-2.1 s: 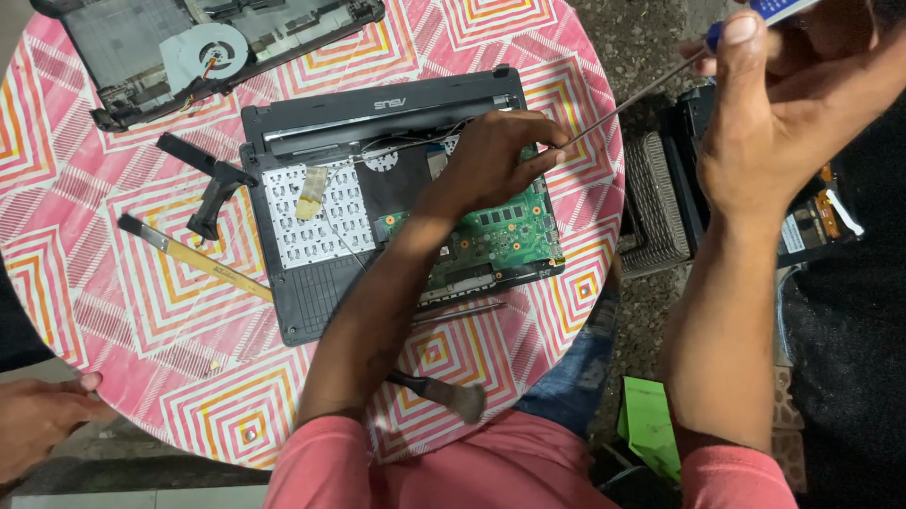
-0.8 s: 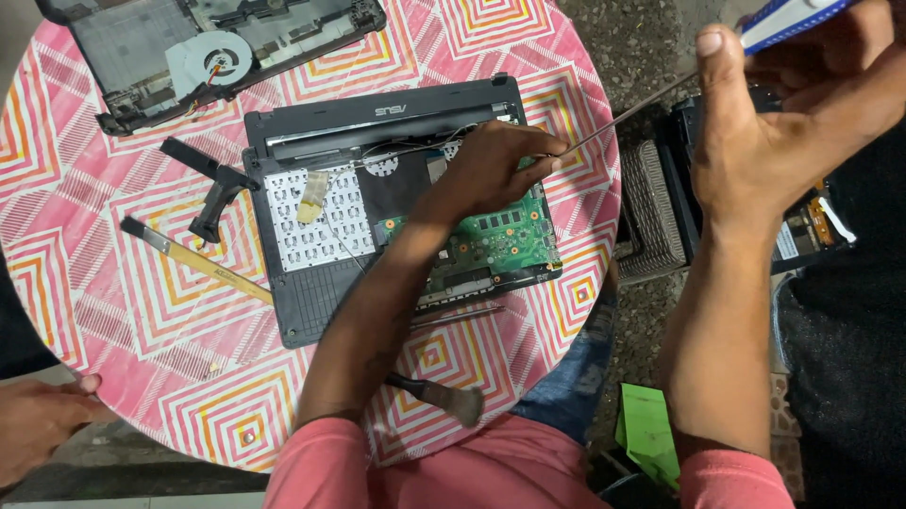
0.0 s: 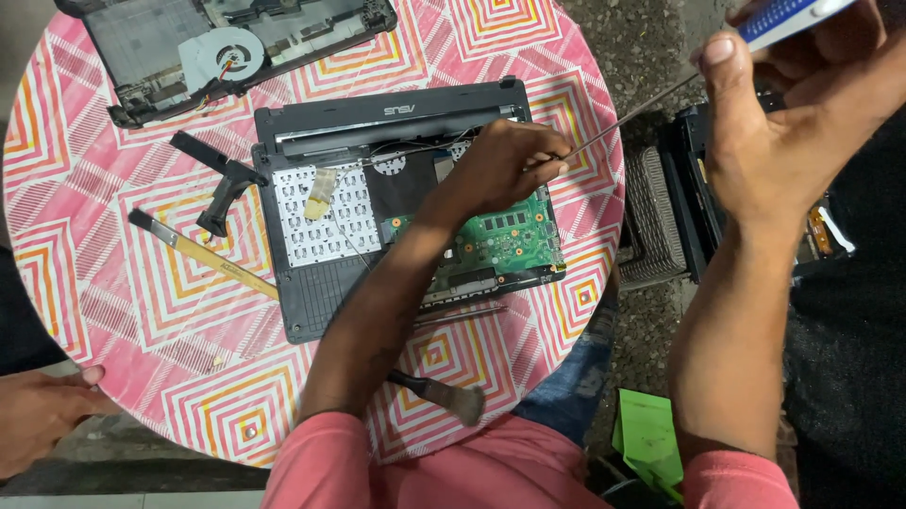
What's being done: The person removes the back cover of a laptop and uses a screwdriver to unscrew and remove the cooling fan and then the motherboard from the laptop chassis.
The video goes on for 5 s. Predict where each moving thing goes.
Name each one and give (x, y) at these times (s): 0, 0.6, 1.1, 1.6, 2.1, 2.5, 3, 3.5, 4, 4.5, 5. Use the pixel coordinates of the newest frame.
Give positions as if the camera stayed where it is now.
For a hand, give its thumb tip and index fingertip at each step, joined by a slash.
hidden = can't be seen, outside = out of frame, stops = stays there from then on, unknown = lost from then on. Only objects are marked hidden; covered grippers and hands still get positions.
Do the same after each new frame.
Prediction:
long screwdriver with blue and white handle: (677, 85) (676, 86) (665, 74) (662, 74) (665, 78) (670, 77) (757, 74) (767, 85) (716, 118) (645, 173) (639, 176)
left hand: (571, 163)/(565, 170) (562, 162)/(571, 157) (569, 158)/(558, 161) (573, 158)/(554, 155) (581, 164)/(561, 152) (582, 163)/(567, 153) (525, 185)/(527, 172) (546, 159)/(538, 166) (568, 173)/(570, 181) (499, 189)/(495, 167) (510, 195)/(499, 171)
right hand: (725, 30)/(845, 0) outside/(779, 33) (712, 66)/(747, 12) (592, 116)/(587, 119) (586, 120)/(586, 125) (592, 119)/(586, 128) (671, 100)/(647, 121) (685, 114)/(663, 130) (661, 134)/(638, 146) (624, 189)/(605, 203) (615, 195)/(598, 209)

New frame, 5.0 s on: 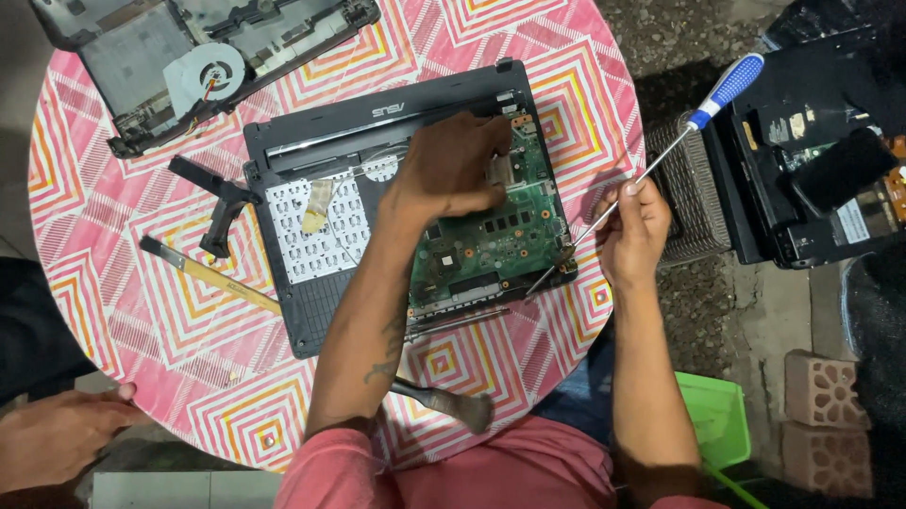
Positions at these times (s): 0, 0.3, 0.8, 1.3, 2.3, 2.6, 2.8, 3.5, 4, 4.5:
long screwdriver with blue and white handle: (660, 158) (657, 162) (657, 159) (656, 158) (646, 153) (641, 154) (640, 153) (648, 153) (657, 149) (628, 155)
small square metal plate: (500, 170) (460, 131) (355, 42) (355, 52) (356, 72) stops
left hand: (510, 193)/(498, 167) (497, 138)/(504, 107) (361, 48)/(349, 25) (348, 45)/(348, 38) (438, 303)/(424, 221) (433, 298)/(427, 218) (435, 294)/(430, 210) (438, 290)/(428, 210) (433, 278)/(422, 208) (452, 287)/(432, 222)

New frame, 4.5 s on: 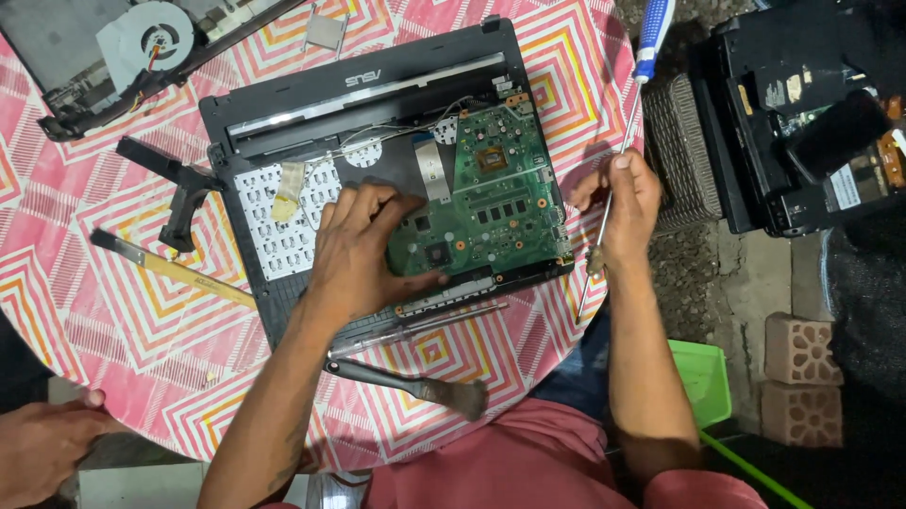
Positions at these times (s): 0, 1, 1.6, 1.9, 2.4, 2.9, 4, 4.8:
long screwdriver with blue and white handle: (628, 127) (622, 124) (742, 74) (744, 70) (738, 76) (707, 84) (723, 86) (713, 98)
green laptop motherboard: (484, 213) (487, 216) (501, 256) stops
left hand: (444, 277)/(420, 208) (441, 274)/(423, 204) (577, 213)/(604, 162) (581, 196)/(587, 190) (571, 210)/(574, 202) (564, 202)/(571, 198) (566, 201)/(573, 198) (561, 201)/(553, 208)
right hand: (623, 154)/(606, 181) (611, 157)/(601, 184) (693, 107)/(679, 128) (676, 116)/(655, 119) (658, 117)/(643, 123) (628, 122)/(618, 133) (635, 122)/(625, 133) outside

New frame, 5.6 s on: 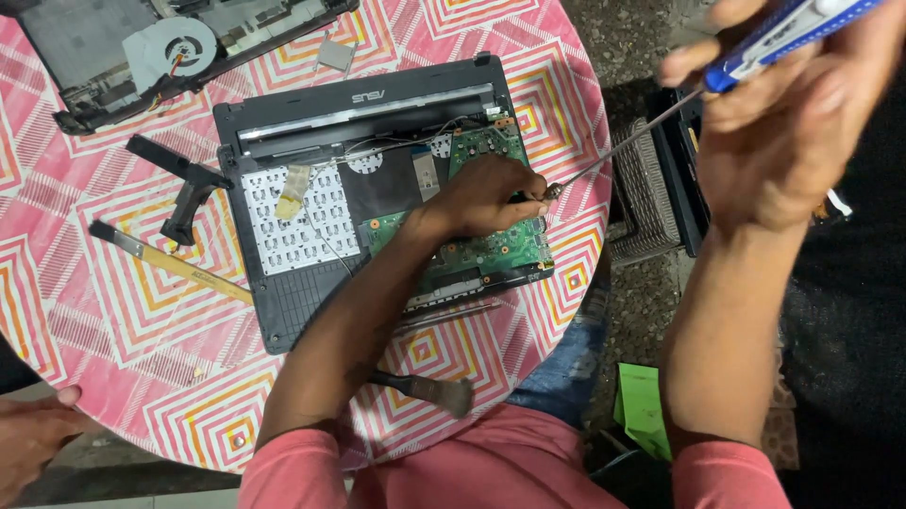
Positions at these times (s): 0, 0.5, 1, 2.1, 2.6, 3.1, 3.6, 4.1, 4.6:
long screwdriver with blue and white handle: (668, 113) (682, 117) (692, 129) (705, 112) (691, 109) (768, 104) (755, 130) (707, 137) (629, 156)
green laptop motherboard: (488, 250) (488, 250) (488, 250) (488, 250) (488, 250) (488, 250) (488, 250) (488, 250) (480, 217)
left hand: (548, 209)/(524, 212) (548, 212)/(537, 205) (550, 219)/(541, 204) (537, 207)/(539, 204) (539, 207)/(542, 204) (532, 202)/(525, 206) (564, 165)/(568, 170) (533, 179)/(535, 181) (548, 241)/(532, 214)
right hand: (787, 105)/outside (613, 149)/(598, 135) (596, 154)/(602, 159) (635, 144)/(615, 160) (621, 141)/(605, 163) (687, 130)/(663, 145) (694, 138)/(663, 149) (673, 157)/(643, 173) (624, 177)/(601, 198)

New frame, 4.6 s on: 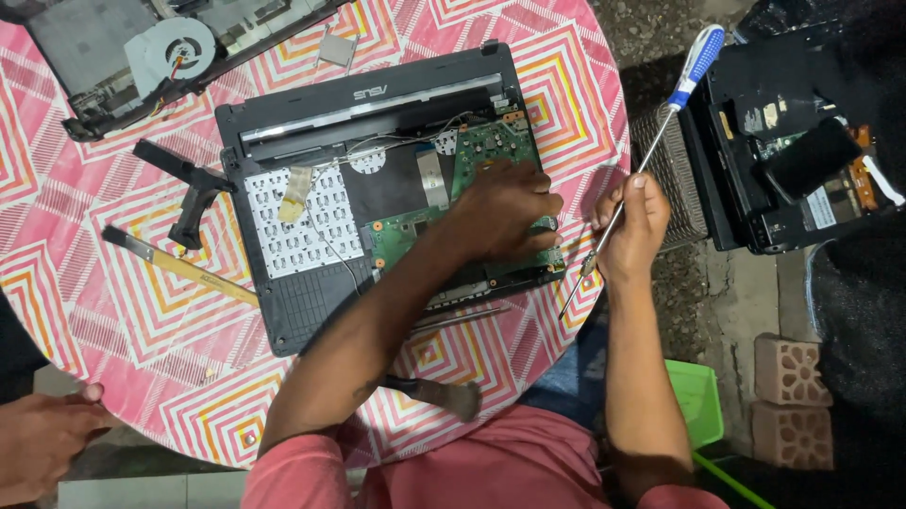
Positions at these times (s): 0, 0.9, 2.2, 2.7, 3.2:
green laptop motherboard: (488, 219) (467, 221) (473, 232) (479, 229) (274, 143)
left hand: (561, 243)/(544, 214) (549, 228)/(547, 198) (433, 314)/(442, 226) (438, 295)/(443, 219) (267, 274)/(292, 172)

